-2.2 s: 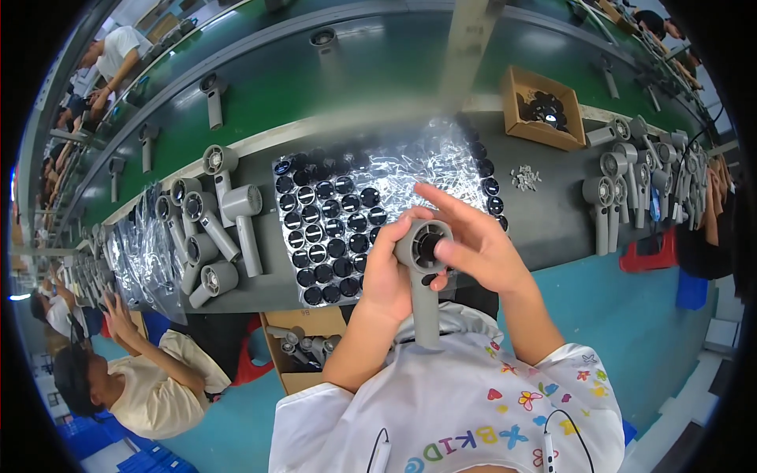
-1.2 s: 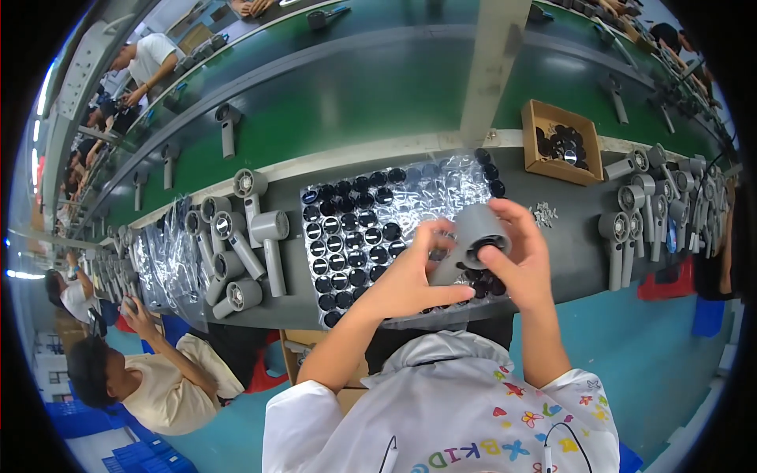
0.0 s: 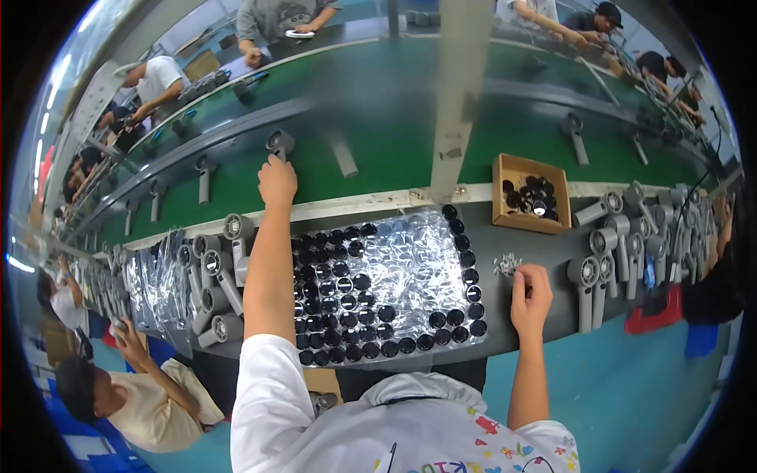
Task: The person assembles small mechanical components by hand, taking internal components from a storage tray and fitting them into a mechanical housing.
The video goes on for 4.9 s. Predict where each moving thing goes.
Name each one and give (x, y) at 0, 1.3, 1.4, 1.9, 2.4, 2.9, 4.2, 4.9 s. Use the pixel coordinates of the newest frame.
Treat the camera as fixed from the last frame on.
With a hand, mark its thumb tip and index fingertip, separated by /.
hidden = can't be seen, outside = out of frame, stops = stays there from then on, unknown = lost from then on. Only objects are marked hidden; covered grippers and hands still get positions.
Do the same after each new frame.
grey handheld fan housing: (279, 148) (317, 316) (331, 314) (337, 315) (344, 307) (341, 298) (354, 321) (361, 319)
round black cap: hidden hidden hidden hidden hidden (445, 317) (435, 290) (432, 290)
left hand: (294, 161)/(275, 152) (383, 314)/(388, 292) (391, 314)/(395, 293) (396, 318)/(394, 298) (395, 319)/(386, 296) (379, 308)/(378, 293) (387, 328)/(381, 292) (402, 324)/(394, 292)
right hand: (521, 274)/(521, 272) (487, 262)/(485, 254) (457, 277)/(453, 270) (399, 297)/(379, 277) (399, 329)/(365, 305) (443, 315)/(440, 306) (450, 284)/(443, 282) (439, 294)/(435, 278)

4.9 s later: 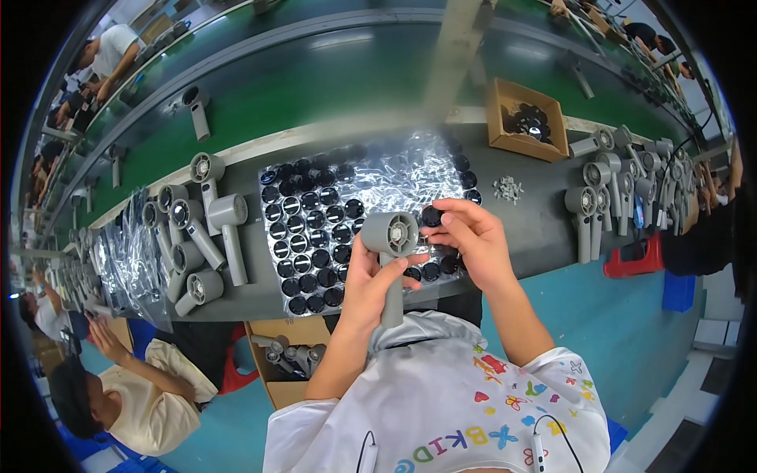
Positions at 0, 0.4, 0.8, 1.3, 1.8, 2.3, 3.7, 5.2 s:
grey handheld fan housing: (390, 250) (401, 251) (400, 251) (402, 250) (401, 250) (397, 251) (420, 259) (432, 302)
round black cap: (432, 216) (423, 222) (422, 222) (424, 220) (421, 225) (411, 236) (427, 266) hidden
left hand: (402, 259)/(387, 222) (411, 261)/(395, 220) (411, 259)/(395, 220) (414, 259)/(393, 218) (413, 258)/(393, 218) (410, 261)/(392, 223) (421, 272)/(401, 231) (450, 301)/(428, 265)
right hand: (441, 220)/(434, 203) (432, 235)/(423, 213) (431, 235)/(422, 213) (431, 233)/(424, 208) (429, 237)/(421, 211) (429, 246)/(411, 232) (433, 280)/(424, 224) (486, 197)/(422, 198)

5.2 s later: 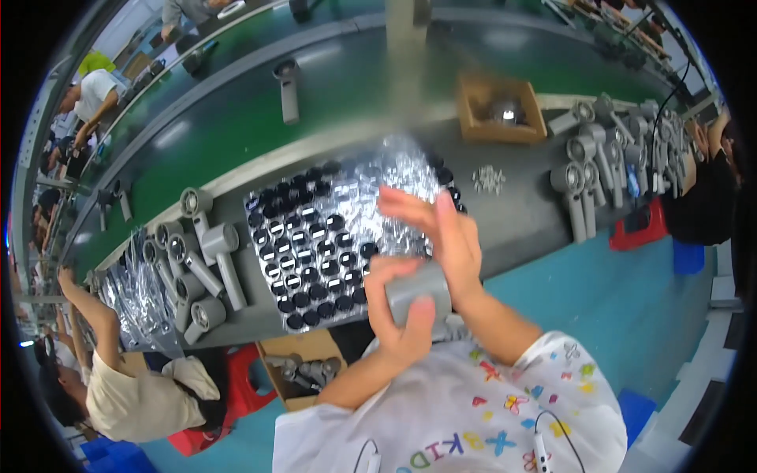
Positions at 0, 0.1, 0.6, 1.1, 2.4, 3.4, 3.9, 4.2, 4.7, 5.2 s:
grey handheld fan housing: (419, 296) (420, 273) (468, 244) (333, 197) (171, 148) stops
grey handheld fan housing: (287, 86) (287, 86) (287, 86) (287, 86) (232, 94) (345, 225) (344, 240) (339, 238) (318, 239) (319, 246)
round black cap: hidden hidden hidden hidden hidden hidden hidden hidden (372, 243) (385, 204)
left hand: (432, 292)/(407, 260) (419, 273)/(402, 245) (414, 262)/(396, 228) (280, 186)/(301, 169) (242, 89)/(227, 101) (359, 242)/(327, 206) (367, 256)/(328, 217) (361, 254)/(323, 220) (322, 248)/(308, 224) (326, 251)/(305, 228)
right hand: (455, 184)/(393, 195) (450, 180)/(392, 190) (446, 177)/(389, 194) (508, 186)/(510, 181) (516, 182)/(512, 177) (449, 201)/(445, 186) (380, 232)/(363, 211) (382, 268)/(343, 246) (394, 247)/(378, 241) (402, 197)/(385, 203)

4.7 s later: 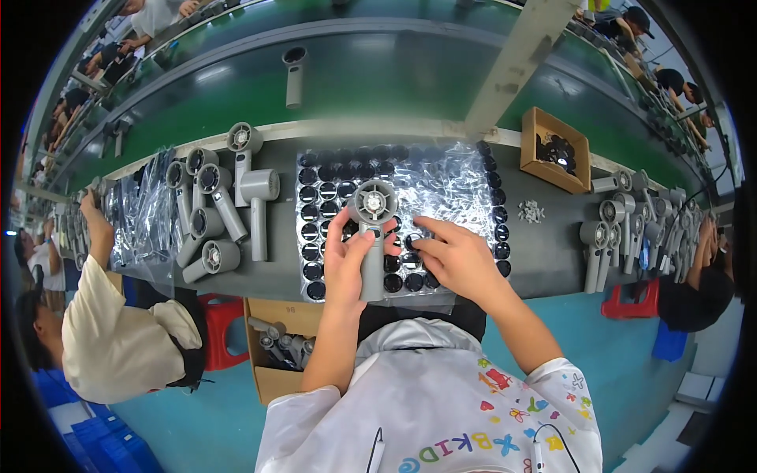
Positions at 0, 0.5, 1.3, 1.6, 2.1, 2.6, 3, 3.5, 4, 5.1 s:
grey handheld fan housing: (373, 222) (374, 230) (395, 239) (400, 242) (407, 239) (403, 239) (406, 241) (420, 253) (426, 263) (441, 279)
round black cap: (413, 242) (441, 210) (437, 222) (442, 218) (431, 216) (423, 224) (423, 228) (427, 248) (431, 271) hidden
left hand: (369, 233)/(355, 205) (373, 237)/(353, 208) (395, 247)/(375, 213) (404, 248)/(379, 207) (415, 251)/(382, 207) (415, 250)/(379, 205) (417, 253)/(384, 210) (423, 259)/(400, 218) (430, 274)/(410, 233) (445, 267)/(437, 240)
right hand: (432, 252)/(420, 243) (459, 209)/(441, 209) (453, 218)/(430, 211) (446, 226)/(441, 200) (437, 230)/(437, 205) (430, 236)/(427, 215) (432, 244)/(422, 227) (443, 255)/(452, 202) (435, 268)/(435, 230) (499, 201)/(468, 187)

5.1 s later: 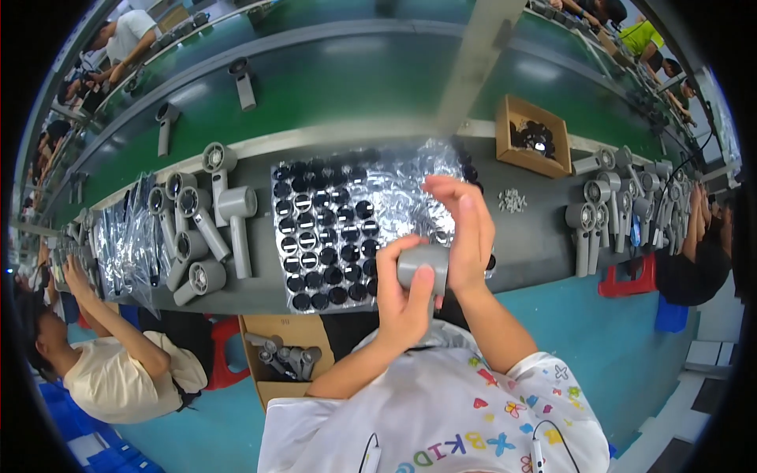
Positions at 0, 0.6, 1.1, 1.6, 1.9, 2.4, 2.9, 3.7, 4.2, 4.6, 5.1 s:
grey handheld fan housing: (423, 272) (425, 266) (423, 268) (409, 265) (378, 264) (325, 148) (321, 88) (317, 76) stops
grey handheld fan housing: (242, 79) (242, 79) (242, 79) (242, 79) (242, 79) (242, 79) (242, 79) (242, 79) (135, 75) (108, 74) (400, 217)
round black cap: hidden hidden hidden (418, 246) (393, 243) (354, 119) hidden hidden hidden hidden hidden
left hand: (425, 260)/(415, 233) (436, 259)/(419, 232) (430, 254)/(417, 232) (385, 223)/(408, 215) (383, 240)/(393, 209) (362, 109)/(359, 116) (352, 56)/(347, 61) (191, 107)/(176, 106) (190, 115)/(189, 115) (175, 95)/(163, 79) (412, 236)/(389, 182)
right hand: (474, 187)/(441, 176) (482, 174)/(431, 184) (490, 176)/(434, 205) (542, 185)/(510, 198) (548, 207)/(535, 221) (518, 211)/(522, 210) (511, 210)/(514, 210) (527, 213)/(527, 207) (531, 216)/(531, 210) (534, 213)/(535, 208) (470, 214)/(470, 207)

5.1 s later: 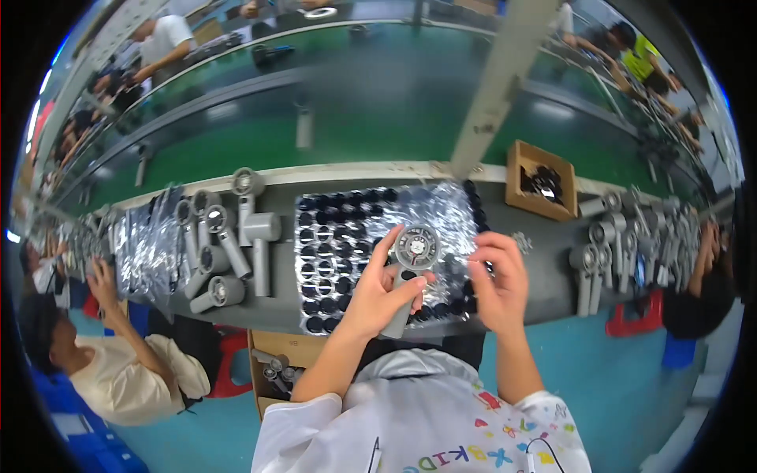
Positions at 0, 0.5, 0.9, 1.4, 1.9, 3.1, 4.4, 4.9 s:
grey handheld fan housing: (413, 261) (425, 275) (407, 273) (351, 270) (341, 275) (404, 270) (400, 275) (419, 298)
round black cap: hidden hidden hidden (392, 198) (410, 203) (417, 241) (416, 267) (421, 305)
left hand: (422, 281)/(405, 229) (433, 302)/(400, 245) (414, 301)/(381, 248) (365, 280)/(331, 248) (359, 279)/(345, 259) (413, 276)/(394, 246) (412, 283)/(389, 247) (423, 307)/(407, 266)
right hand: (475, 263)/(476, 257) (450, 284)/(453, 275) (429, 293)/(424, 276) (386, 220)/(385, 213) (430, 195)/(408, 196) (422, 252)/(413, 233) (436, 291)/(421, 270) (426, 298)/(423, 265)

